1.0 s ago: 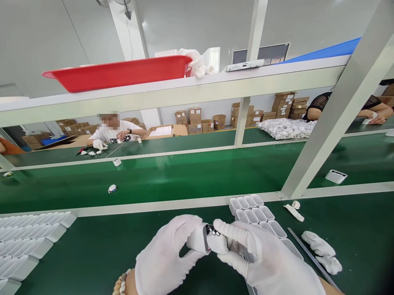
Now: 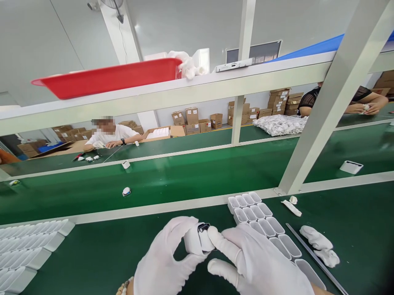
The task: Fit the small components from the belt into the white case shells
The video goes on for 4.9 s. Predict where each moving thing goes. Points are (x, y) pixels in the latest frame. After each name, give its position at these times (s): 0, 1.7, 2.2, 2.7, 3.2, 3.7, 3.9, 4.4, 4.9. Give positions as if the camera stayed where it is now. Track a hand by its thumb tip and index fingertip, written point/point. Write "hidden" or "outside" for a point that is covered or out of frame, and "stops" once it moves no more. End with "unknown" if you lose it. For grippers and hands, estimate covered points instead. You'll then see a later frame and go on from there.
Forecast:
white case shell: (193, 241) (213, 184) (218, 186) stops
white case shell: hidden (237, 253) (241, 252) (213, 243) (216, 243) (208, 235) (209, 240) (208, 243) (208, 245)
small white and black component: (126, 192) (126, 192) (126, 192) (126, 192) (163, 189) (187, 238) (193, 238) stops
left hand: (198, 250)/(197, 226) (207, 194)/(203, 184) (248, 272)/(241, 268) (213, 253)/(212, 253) (217, 262)/(214, 242) (204, 248)/(204, 228) (208, 250)/(208, 233) (210, 252)/(209, 233) (208, 251)/(210, 235)

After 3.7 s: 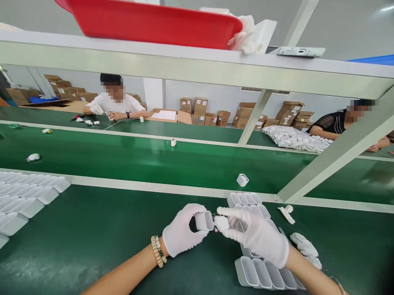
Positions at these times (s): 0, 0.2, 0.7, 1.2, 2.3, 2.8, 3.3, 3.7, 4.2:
white case shell: (204, 221) (207, 225) (206, 228) (206, 229) (206, 225) (207, 227) (209, 228) (210, 227) (214, 238)
small white and black component: (221, 223) (224, 226) (222, 228) (221, 229) (214, 225) (213, 228) (214, 232) (215, 235) (216, 238)
left hand: (201, 232)/(205, 215) (206, 235)/(210, 219) (208, 237)/(212, 220) (206, 235)/(213, 222) (205, 234)/(208, 217) (205, 235)/(208, 222) (204, 235)/(208, 219) (202, 240)/(211, 225) (217, 248)/(216, 230)
right hand: (223, 230)/(216, 215) (223, 235)/(215, 221) (219, 234)/(212, 233) (219, 237)/(214, 235) (216, 242)/(211, 230) (215, 245)/(212, 236) (211, 245)/(207, 241) (215, 249)/(209, 243) (217, 237)/(207, 218)

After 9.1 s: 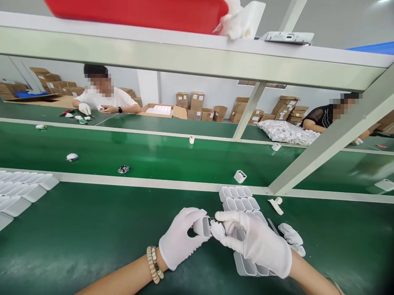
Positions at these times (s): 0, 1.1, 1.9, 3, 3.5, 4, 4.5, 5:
white case shell: (203, 226) (199, 226) (226, 250) (246, 174) stops
white case shell: (225, 193) (225, 193) (225, 193) (225, 191) (192, 209) (187, 213) (193, 226) (190, 224)
small white and black component: (217, 229) (206, 226) hidden hidden hidden hidden hidden hidden
small white and black component: (124, 170) (124, 170) (124, 170) (124, 170) (124, 170) (193, 175) (204, 224) (200, 224)
left hand: (203, 236)/(207, 217) (202, 237)/(203, 218) (206, 247)/(212, 240) (223, 203)/(223, 202) (192, 213)/(189, 218) (186, 223)/(189, 213) (194, 235)/(199, 216) (193, 233)/(196, 213)
right hand: (218, 237)/(215, 233) (207, 245)/(204, 225) (204, 245)/(196, 225) (207, 259)/(194, 241) (195, 174)/(199, 174) (188, 173)/(190, 171) (211, 232)/(204, 217) (205, 233)/(198, 228)

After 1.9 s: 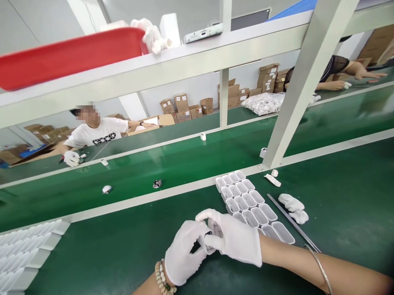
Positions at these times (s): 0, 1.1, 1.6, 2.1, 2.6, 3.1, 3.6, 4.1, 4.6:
white case shell: (206, 242) (215, 165) stops
white case shell: (220, 182) (222, 183) (188, 214) (179, 221) (172, 231) (160, 227) (146, 226) (134, 225) (164, 201)
small white and black component: (157, 184) (157, 184) (157, 184) (179, 180) (176, 225) (177, 226) (177, 224) (181, 224) (175, 204)
left hand: (207, 243)/(210, 235) (221, 195)/(222, 194) (192, 214)/(190, 221) (191, 226)/(190, 215) (196, 235)/(195, 216) (194, 233)/(191, 214) (194, 233)/(190, 215) (193, 234)/(190, 216) (181, 213)/(179, 199)
right hand: (205, 242)/(196, 225) (209, 255)/(196, 241) (187, 176)/(191, 175) (181, 178)/(183, 175) (204, 228)/(194, 217) (199, 231)/(193, 228) (202, 232)/(197, 219) (207, 241)/(193, 222) (201, 206)/(191, 194)

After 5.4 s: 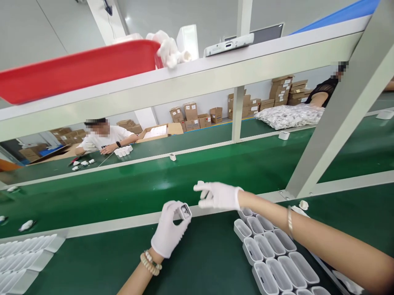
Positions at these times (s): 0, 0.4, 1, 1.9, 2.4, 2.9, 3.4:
white case shell: (184, 211) (184, 192) (201, 218) stops
white case shell: (242, 229) (242, 229) (241, 229) outside outside outside outside
small white and black component: (185, 211) (183, 191) hidden hidden hidden hidden hidden
small white and black component: (201, 184) (201, 184) (219, 182) hidden outside outside outside
left hand: (185, 217)/(184, 206) (184, 198)/(180, 189) (242, 239)/(242, 240) outside/(200, 280) outside/(205, 280) outside/(205, 276) outside/(207, 273)
right hand: (199, 208)/(194, 191) (204, 181)/(203, 179) (214, 182)/(215, 182) outside outside outside outside

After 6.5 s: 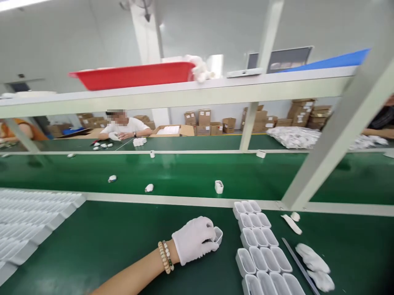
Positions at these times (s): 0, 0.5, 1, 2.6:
white case shell: (217, 237) (196, 238) (192, 232) (191, 242)
small white and black component: (149, 188) (149, 188) (164, 188) (200, 242)
left hand: (217, 249)/(209, 250) (202, 245)/(197, 244) (199, 248)/(193, 238) (197, 255)/(197, 229)

